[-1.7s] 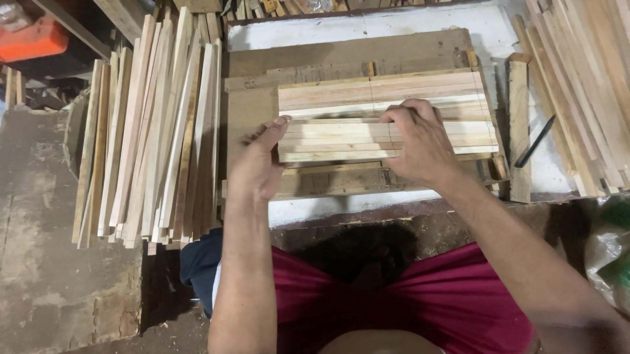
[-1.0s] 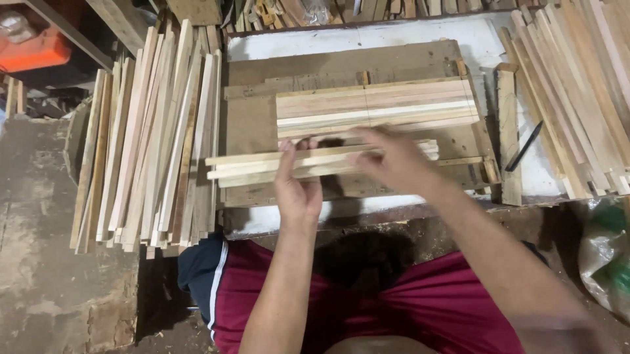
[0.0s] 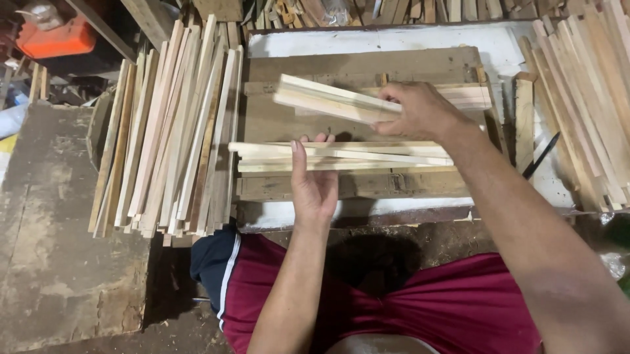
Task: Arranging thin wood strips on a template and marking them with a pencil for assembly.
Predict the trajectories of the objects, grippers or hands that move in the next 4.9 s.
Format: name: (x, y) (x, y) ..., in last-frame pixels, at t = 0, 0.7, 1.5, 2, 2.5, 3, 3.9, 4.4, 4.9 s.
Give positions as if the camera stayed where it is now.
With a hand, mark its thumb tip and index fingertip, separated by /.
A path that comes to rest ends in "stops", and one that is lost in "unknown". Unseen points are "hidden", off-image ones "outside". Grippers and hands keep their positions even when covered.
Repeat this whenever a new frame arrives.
bundle of thin wood strips: (340, 155) (333, 159) (337, 156) (276, 137) (155, 116) (157, 124) (150, 135) (163, 131) (163, 131)
left hand: (293, 144)/(305, 139) (319, 138)/(312, 138) (310, 137)/(311, 140) (263, 91)/(280, 97) (153, 75)/(146, 82) (158, 103)/(159, 108) (153, 114)/(144, 123) (330, 93)/(316, 87) (524, 177)/(526, 156)
right hand: (378, 135)/(384, 107) (383, 123)/(390, 92) (343, 160)/(359, 134) (285, 176)/(299, 118) (167, 131)/(169, 123) (168, 132)/(186, 134) (216, 106)/(211, 102) (367, 108)/(367, 98) (626, 176)/outside

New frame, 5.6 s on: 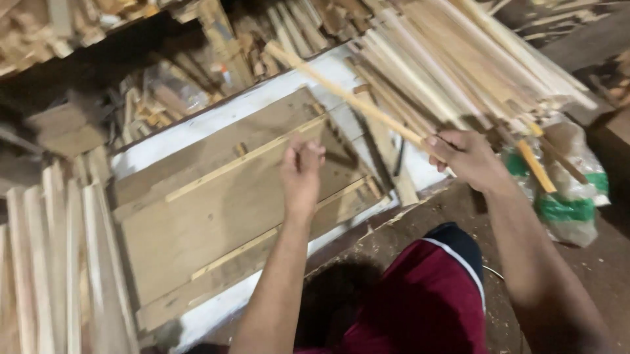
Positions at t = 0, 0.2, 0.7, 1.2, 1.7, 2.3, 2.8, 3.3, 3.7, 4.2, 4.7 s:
orange-tan wood strip: (356, 102) (308, 165) (256, 204) (271, 228) (287, 224) stops
tan wood strip: hidden hidden hidden hidden hidden (420, 74) (265, 196) (269, 221) (287, 214) (281, 223) (281, 223)
pale pink wood strip: hidden hidden hidden hidden hidden hidden hidden hidden hidden (439, 77) (354, 110)
left hand: (312, 145)/(308, 138) (208, 159)/(199, 144) (174, 240)/(174, 259) (205, 256)/(195, 266) (216, 250)/(204, 264) (209, 236)/(201, 229) (183, 230)/(173, 226) (200, 254)/(192, 256) (230, 246)/(215, 249) (353, 191)/(342, 183) (314, 153)/(291, 143)
right hand: (432, 142)/(436, 162) (396, 172)/(398, 184) (296, 190)/(295, 185) (325, 195)/(326, 192) (489, 103)/(498, 96) (457, 110)/(452, 116) (313, 179)/(313, 175) (311, 192)/(315, 186) (340, 173)/(342, 174) (464, 121)/(469, 116) (441, 136)/(435, 142)

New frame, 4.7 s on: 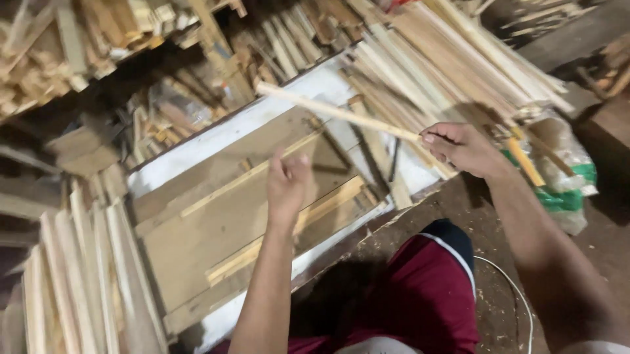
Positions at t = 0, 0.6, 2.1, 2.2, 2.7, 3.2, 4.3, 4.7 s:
pale pink wood strip: (345, 115) (330, 136) (279, 224) stops
cream wood strip: hidden hidden hidden hidden (411, 76) (250, 197) (280, 214) (275, 220)
left hand: (308, 162)/(286, 153) (246, 201)/(255, 201) (249, 237)/(224, 245) (266, 233)/(241, 239) (295, 223)/(280, 226) (170, 226)/(171, 222) (217, 250)/(194, 262) (304, 213)/(283, 208)
right hand: (429, 138)/(423, 143) (317, 144)/(312, 133) (398, 136)/(393, 134) (433, 127)/(437, 119) (440, 119)/(438, 116) (322, 182)/(312, 172) (342, 162)/(340, 160) (438, 141)/(454, 137)

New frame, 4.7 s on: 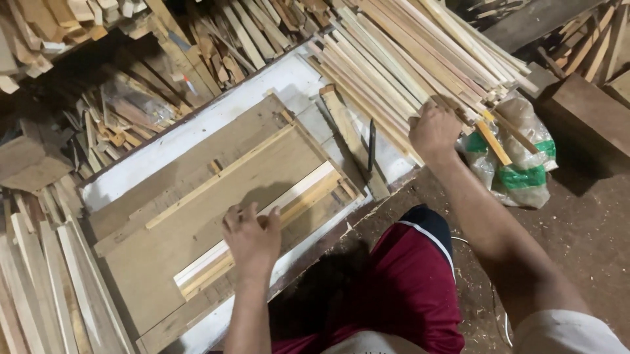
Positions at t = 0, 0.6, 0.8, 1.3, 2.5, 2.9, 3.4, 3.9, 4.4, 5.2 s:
cream wood strip: hidden (265, 134) (226, 200) (249, 206) (245, 215) stops
pale pink wood strip: hidden hidden hidden hidden hidden (382, 85) (241, 187) (235, 205) (245, 204) (239, 211)
left hand: (280, 209)/(258, 206) (222, 201)/(195, 199) (132, 236)/(125, 233) (155, 271)/(147, 280) (313, 196)/(299, 186) (303, 197)/(292, 190) (162, 201)/(162, 202) (152, 265)/(149, 268) (171, 261)/(168, 261) (287, 197)/(269, 188)
right hand: (410, 124)/(425, 119) (357, 152)/(352, 138) (301, 179)/(292, 168) (257, 199)/(257, 194) (414, 130)/(419, 131) (419, 130)/(424, 128) (334, 168)/(331, 164) (265, 178)/(278, 179) (296, 161)/(296, 158) (436, 107)/(437, 109)

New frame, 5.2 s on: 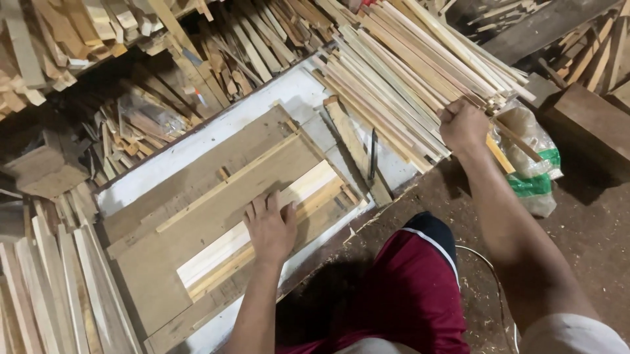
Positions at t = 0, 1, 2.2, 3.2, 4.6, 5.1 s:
beige wood strip: (408, 77) (228, 221) (247, 213) stops
pale yellow wood strip: hidden hidden hidden (235, 199) (245, 208) (245, 208)
left hand: (295, 204)/(278, 194) (143, 281)/(144, 284) (300, 195)/(288, 187) (140, 247)/(117, 251) (310, 190)/(301, 184) (286, 174)/(269, 166)
right hand: (443, 117)/(444, 120) (250, 200)/(248, 200) (419, 119)/(426, 121) (290, 171)/(281, 168) (415, 125)/(430, 121) (403, 131)/(402, 121)

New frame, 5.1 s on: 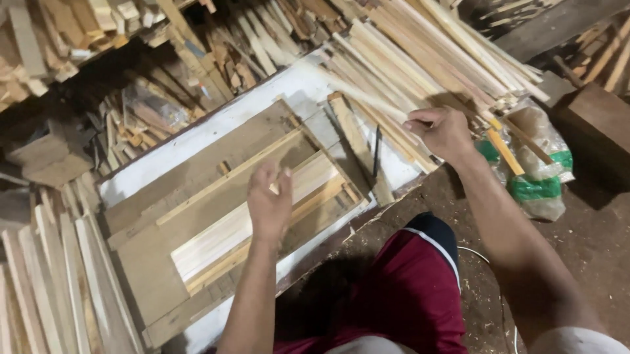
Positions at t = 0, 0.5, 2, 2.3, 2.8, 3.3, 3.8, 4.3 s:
cream wood strip: (364, 96) (220, 198) (244, 202) stops
cream wood strip: hidden hidden (388, 80) (284, 165) (213, 202) (232, 201) (242, 198) (242, 198)
left hand: (286, 171)/(270, 163) (146, 227)/(140, 235) (303, 186)/(289, 177) (242, 164)/(235, 168) (131, 234)/(118, 248) (166, 244)/(165, 244) (254, 199)/(241, 192) (281, 189)/(268, 183)
right hand: (407, 129)/(405, 119) (281, 179)/(273, 170) (418, 118)/(421, 118) (376, 161)/(378, 164) (266, 181)/(262, 172) (258, 172)/(263, 168) (418, 129)/(431, 122) (406, 133)/(422, 125)

